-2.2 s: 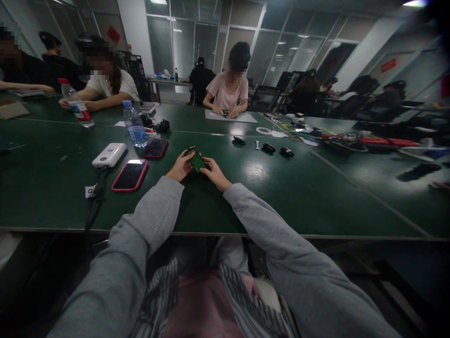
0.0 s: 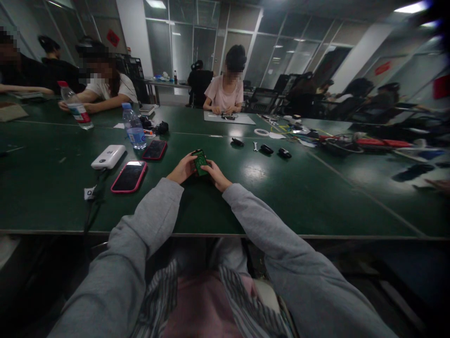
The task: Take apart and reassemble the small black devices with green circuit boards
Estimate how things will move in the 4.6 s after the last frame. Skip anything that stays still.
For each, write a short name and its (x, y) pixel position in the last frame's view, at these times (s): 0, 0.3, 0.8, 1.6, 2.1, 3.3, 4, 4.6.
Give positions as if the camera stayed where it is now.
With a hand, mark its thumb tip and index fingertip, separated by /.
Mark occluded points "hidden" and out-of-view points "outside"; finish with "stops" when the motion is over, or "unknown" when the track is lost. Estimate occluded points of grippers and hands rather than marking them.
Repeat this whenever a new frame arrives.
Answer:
green circuit board with display: (200, 164) (203, 161) (195, 160) (182, 159) (183, 159) (185, 160) (184, 159) (180, 153)
black plastic device case: (199, 158) (208, 160) (194, 161) (203, 151) (197, 163) (201, 161) (202, 168) (203, 169)
left hand: (198, 157)/(200, 152) (197, 156)/(199, 153) (186, 148)/(200, 153) (166, 149)/(186, 148) (168, 149)/(187, 149) (172, 147)/(189, 149) (171, 146)/(189, 148) unknown
right hand: (201, 165)/(203, 161) (203, 163)/(211, 155) (191, 169)/(196, 154) (202, 151)/(206, 144) (198, 157)/(200, 157) (206, 159)/(204, 159) (208, 165)/(205, 163) (180, 169)/(173, 164)

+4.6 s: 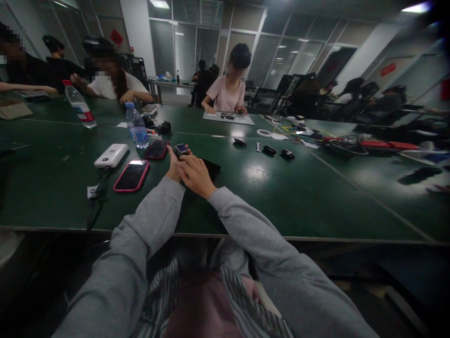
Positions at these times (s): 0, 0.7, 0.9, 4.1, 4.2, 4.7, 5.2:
green circuit board with display: (183, 153) (204, 144) (210, 146) hidden hidden hidden hidden
black plastic device case: hidden hidden hidden hidden hidden (196, 152) (190, 160)
green circuit board with display: hidden hidden hidden hidden hidden (198, 155) (193, 163)
right hand: (183, 168)/(176, 164) (199, 151)/(206, 137) (206, 147)/(213, 139) unknown

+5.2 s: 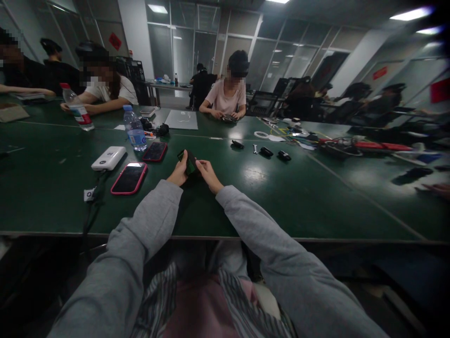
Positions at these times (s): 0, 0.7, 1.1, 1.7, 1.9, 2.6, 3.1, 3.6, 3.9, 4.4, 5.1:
black plastic device case: (188, 162) (191, 157) (192, 157) (192, 157) (191, 157) (188, 163) (195, 156) (200, 160) (203, 160) (198, 166) (200, 171)
green circuit board with display: (191, 165) (193, 161) (193, 159) (193, 159) (193, 159) (187, 162) (184, 164) (186, 164) (184, 163) (182, 161) (181, 159)
left hand: (187, 150)/(194, 155) (195, 155)/(195, 154) (198, 161)/(195, 153) (198, 162)/(193, 153) (198, 161)/(193, 153) (174, 152)/(194, 154) (175, 149)/(191, 152) (174, 150)/(191, 152) (172, 150)/(189, 151) (169, 150)/(185, 149) (169, 149)/(184, 147)
right hand: (195, 162)/(197, 161) (194, 167)/(195, 160) (196, 166)/(197, 161) (196, 166)/(197, 160) (195, 165)/(196, 160) (184, 171)/(192, 157) (198, 160)/(201, 153) (202, 156)/(199, 161) (204, 158)/(203, 160) (204, 163)/(201, 163) (208, 162)/(205, 163)

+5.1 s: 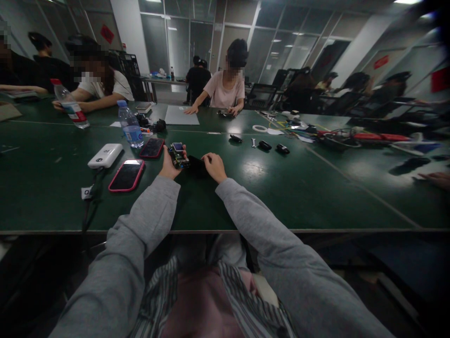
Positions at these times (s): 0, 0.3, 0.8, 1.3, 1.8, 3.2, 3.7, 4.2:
green circuit board with display: (178, 155) (178, 152) (190, 147) (201, 143) (204, 147) hidden hidden hidden
left hand: (165, 144)/(181, 142) (165, 143)/(181, 141) (172, 136)/(186, 134) (172, 132)/(188, 132) (172, 140)/(177, 139) (170, 152)/(171, 149) (171, 151)/(172, 149) (177, 150)/(179, 149)
right hand: (206, 157)/(202, 158) (189, 160)/(183, 152) (189, 153)/(194, 137) (199, 146)/(206, 135) (201, 148)/(207, 141) unknown

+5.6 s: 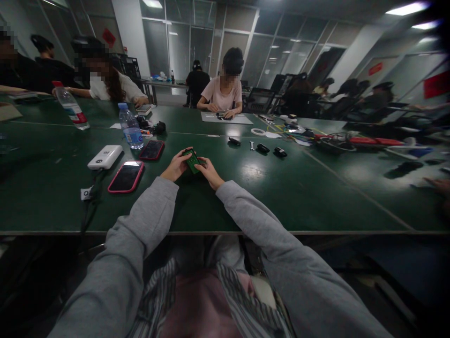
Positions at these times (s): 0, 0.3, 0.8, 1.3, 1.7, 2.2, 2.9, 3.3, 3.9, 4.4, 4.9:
left hand: (193, 155)/(192, 148) (193, 155)/(193, 148) (193, 155)/(193, 148) (194, 156)/(194, 149) (194, 154)/(192, 150) (195, 155)/(195, 156) (195, 154)/(195, 155) (195, 155)/(194, 155) (189, 149)/(199, 156) (173, 149)/(194, 153) (167, 147)/(190, 150)
right hand: (194, 164)/(198, 158) (195, 165)/(198, 158) (195, 165)/(199, 158) (196, 165)/(199, 158) (198, 162)/(200, 158) (198, 162)/(201, 158) (198, 162)/(201, 159) (198, 161)/(200, 159) (194, 167)/(197, 152) (187, 169)/(191, 154) (187, 167)/(187, 155)

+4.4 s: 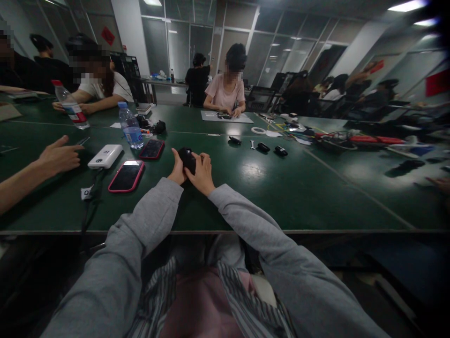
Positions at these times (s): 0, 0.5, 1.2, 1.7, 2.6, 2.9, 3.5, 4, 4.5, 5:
black plastic device case: (187, 161) (186, 159) (185, 161) (183, 161) (209, 155) (204, 156) (201, 162) (202, 165) (206, 167) (206, 167)
green circuit board with display: hidden hidden hidden hidden (186, 159) (184, 159) (184, 159) (185, 158) (184, 155) (196, 146)
left hand: (173, 148)/(194, 152) (167, 146)/(190, 149) (169, 147)/(189, 150) (172, 146)/(188, 150) (179, 147)/(189, 150) (177, 146)/(187, 149) (177, 146)/(187, 149) (180, 146)/(186, 149) (179, 146)/(188, 147) (184, 143)/(190, 143)
right hand: (187, 168)/(192, 153) (188, 166)/(188, 154) (195, 155)/(204, 139) (181, 169)/(188, 152) (214, 150)/(207, 154) (206, 152)/(207, 155) (207, 157)/(206, 162) (209, 158)/(206, 160) (184, 167)/(182, 158) (203, 151)/(202, 146)

